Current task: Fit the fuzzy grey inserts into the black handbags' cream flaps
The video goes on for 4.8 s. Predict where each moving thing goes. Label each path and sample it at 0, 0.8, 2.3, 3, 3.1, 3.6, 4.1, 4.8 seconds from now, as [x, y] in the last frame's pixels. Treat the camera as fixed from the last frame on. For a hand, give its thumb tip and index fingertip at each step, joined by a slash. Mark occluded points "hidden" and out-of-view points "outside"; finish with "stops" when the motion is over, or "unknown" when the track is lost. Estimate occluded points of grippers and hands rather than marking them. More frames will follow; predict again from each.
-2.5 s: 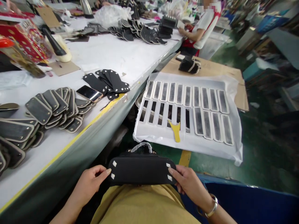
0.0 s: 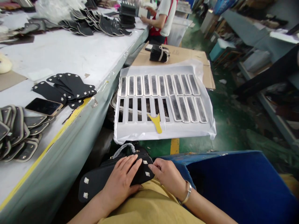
black base panel with four white tabs: [114, 176] [118, 181] [117, 181] [116, 178] [116, 180] [119, 180] [109, 186] [103, 184]
black handbag with wrapped handle: [128, 156] [139, 158] [135, 158] [130, 155] [128, 156] [119, 165] [101, 191] [96, 187]
left hand: [138, 184]/[140, 161] [140, 182]/[148, 168] [147, 183]/[147, 161] [145, 182]/[150, 165] [146, 182]/[151, 166] [126, 201]/[125, 178] [57, 197]/[75, 182] [72, 188]/[75, 178]
right hand: [150, 164]/[155, 174] [157, 171]/[159, 174] [151, 171]/[154, 179] [154, 169]/[161, 176] [158, 168]/[164, 176] [152, 172]/[155, 166] [86, 203]/[76, 178] [88, 202]/[79, 178]

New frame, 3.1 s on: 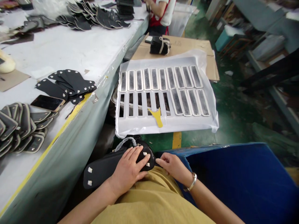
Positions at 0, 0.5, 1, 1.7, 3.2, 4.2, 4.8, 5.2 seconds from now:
black base panel with four white tabs: [117, 168] [120, 168] [111, 173] [105, 171] [111, 166] [111, 170] [113, 166] [116, 165]
black handbag with wrapped handle: [128, 147] [120, 155] [104, 177] [99, 174] [104, 171] [106, 185] [109, 183] [107, 181]
left hand: [146, 171]/[150, 156] [126, 186]/[125, 165] [65, 181]/[80, 170] [77, 174]/[80, 166] [80, 184]/[82, 162] [81, 177]/[84, 163] [100, 181]/[100, 158] [99, 173]/[100, 160]
right hand: [157, 158]/[163, 165] [151, 161]/[155, 156] [91, 187]/[81, 166] [93, 187]/[83, 166] [89, 169]/[97, 156] [130, 183]/[120, 176] [117, 175]/[115, 155] [106, 167]/[111, 159]

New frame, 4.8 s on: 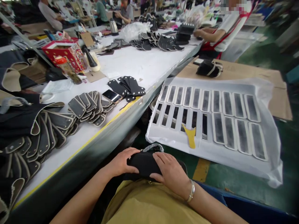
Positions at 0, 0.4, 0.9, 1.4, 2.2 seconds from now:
black base panel with four white tabs: [150, 164] [153, 165] [154, 168] [155, 166] [157, 168]
black handbag with wrapped handle: [145, 177] [143, 174] [152, 184] [152, 182] [152, 189]
left hand: [139, 171]/[141, 152] [140, 165]/[140, 154] [137, 162]/[139, 152] [175, 175]/[177, 163] [171, 179]/[169, 161]
right hand: [153, 174]/[154, 155] [145, 162]/[148, 156] [180, 171]/[177, 162] [186, 173]/[181, 162] [179, 188]/[181, 166]

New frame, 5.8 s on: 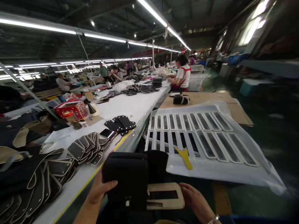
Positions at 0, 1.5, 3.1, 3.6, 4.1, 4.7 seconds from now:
slotted wooden shaping form: [163, 196] [161, 222] hidden hidden hidden hidden
black handbag with cream lining: hidden hidden hidden outside outside [60, 214]
left hand: [119, 178]/[114, 154] [164, 219]/[165, 196] unknown

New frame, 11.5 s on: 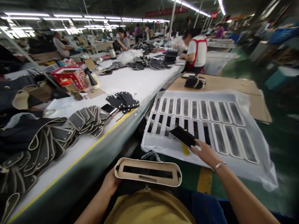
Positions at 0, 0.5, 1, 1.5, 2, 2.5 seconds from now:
left hand: [121, 162]/[124, 164] [125, 165]/[124, 170] [125, 165]/[122, 171] [122, 167]/[124, 169] [121, 165]/[120, 173] [120, 163]/[125, 170]
right hand: [192, 147]/[193, 141] [173, 176]/[175, 181] [171, 169]/[173, 185] [175, 172]/[176, 180] [178, 182]/[177, 183] [174, 174]/[178, 181]

